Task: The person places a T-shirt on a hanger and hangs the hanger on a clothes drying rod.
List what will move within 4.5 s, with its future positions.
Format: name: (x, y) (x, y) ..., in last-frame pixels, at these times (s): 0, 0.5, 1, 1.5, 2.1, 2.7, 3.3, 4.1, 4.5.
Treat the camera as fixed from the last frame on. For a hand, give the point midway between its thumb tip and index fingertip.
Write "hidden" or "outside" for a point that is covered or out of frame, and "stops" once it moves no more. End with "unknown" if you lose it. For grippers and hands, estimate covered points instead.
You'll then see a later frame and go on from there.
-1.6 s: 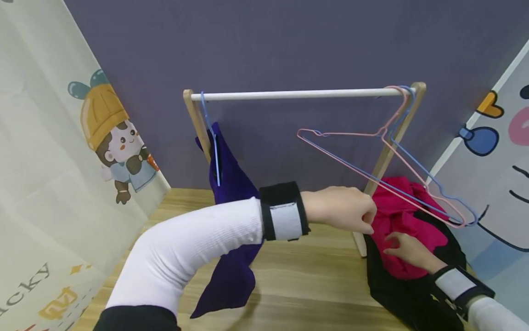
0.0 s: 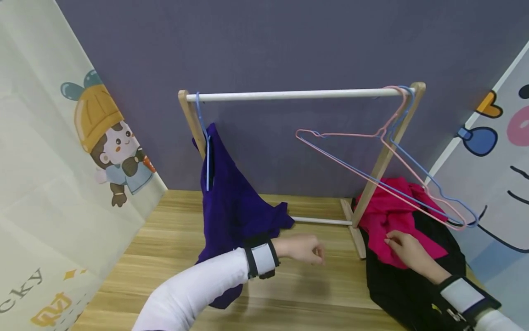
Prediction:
magenta T-shirt: (395, 219) (389, 213) (376, 226) (359, 230) (350, 244) (347, 242) (326, 246) (291, 249) (304, 254)
left hand: (327, 267) (317, 262) (314, 245) (325, 229) (312, 229) (293, 235) (269, 219) (252, 183) (258, 190)
right hand: (391, 242) (391, 223) (377, 213) (353, 214) (328, 235) (333, 217) (338, 244) (310, 271) (307, 233)

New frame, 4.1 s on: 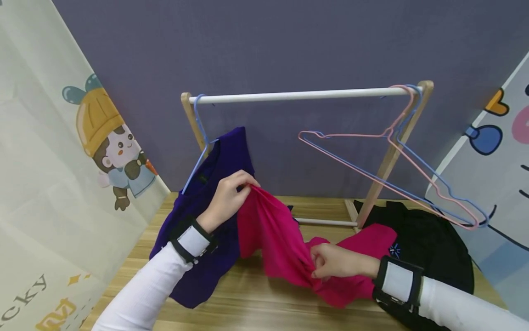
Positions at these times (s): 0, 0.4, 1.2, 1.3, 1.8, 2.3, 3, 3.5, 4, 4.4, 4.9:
magenta T-shirt: (299, 256) (311, 259) (307, 248) (305, 240) (294, 216) (300, 226) (314, 247) (317, 253) stops
left hand: (256, 186) (262, 193) (245, 182) (237, 176) (223, 166) (250, 179) (280, 214) (290, 231) (286, 234) stops
right hand: (317, 275) (312, 236) (308, 223) (306, 217) (317, 176) (343, 195) (364, 222) (384, 207) (425, 170) (423, 168) (411, 163)

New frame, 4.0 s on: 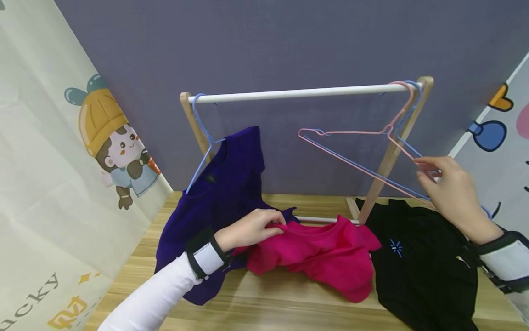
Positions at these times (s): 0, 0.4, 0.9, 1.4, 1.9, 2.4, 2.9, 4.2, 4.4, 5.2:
pink wire hanger: (387, 133) (384, 132) (381, 133) (372, 137) (373, 162) (381, 187) (396, 197) (356, 209) (352, 209) (314, 216)
left hand: (286, 232) (285, 233) (284, 234) (282, 230) (280, 227) (275, 226) (271, 227) (288, 232) (288, 228) (295, 223)
right hand: (426, 167) (424, 165) (412, 160) (404, 164) (414, 185) (429, 201) (444, 208) (396, 221) (388, 222) (352, 227)

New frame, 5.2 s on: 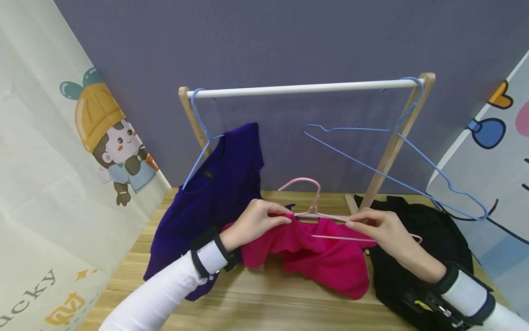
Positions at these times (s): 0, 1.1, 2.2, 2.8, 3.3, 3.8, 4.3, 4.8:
magenta T-shirt: (309, 248) (306, 242) (301, 236) (301, 238) (302, 238) (302, 237) (306, 240) (304, 245)
pink wire hanger: (314, 213) (287, 200) (267, 187) (264, 186) (265, 190) (264, 194) (269, 202) (289, 207)
left hand: (295, 220) (286, 207) (268, 195) (265, 194) (266, 198) (263, 202) (269, 207) (286, 213)
right hand: (351, 224) (337, 211) (333, 211) (333, 227) (360, 231) (381, 229) (376, 216) (348, 224)

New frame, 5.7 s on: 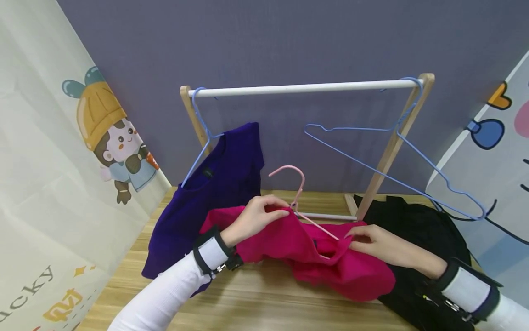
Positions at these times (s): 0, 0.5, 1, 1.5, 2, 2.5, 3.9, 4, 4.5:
magenta T-shirt: (301, 245) (302, 245) (308, 247) (321, 248) (329, 260) (319, 264) (303, 236) (299, 229) (285, 225)
pink wire hanger: (294, 207) (297, 209) (300, 204) (321, 198) (325, 209) (319, 234) (303, 163) (298, 155) (280, 122)
left hand: (292, 212) (294, 213) (283, 212) (273, 214) (271, 211) (278, 211) (260, 231) (259, 231) (255, 229)
right hand: (350, 246) (343, 248) (348, 239) (374, 236) (382, 262) unknown

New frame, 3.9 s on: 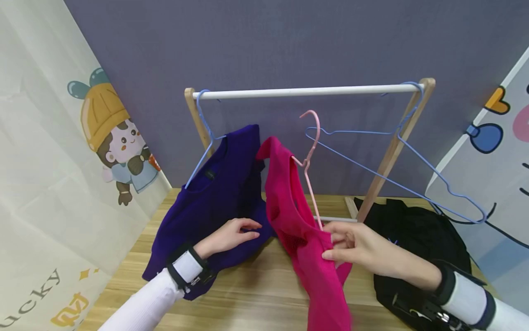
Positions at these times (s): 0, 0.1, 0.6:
magenta T-shirt: (306, 237) (302, 230) (289, 226)
pink wire hanger: (306, 165) (302, 157) (284, 125)
right hand: (324, 250) (318, 241) (292, 204)

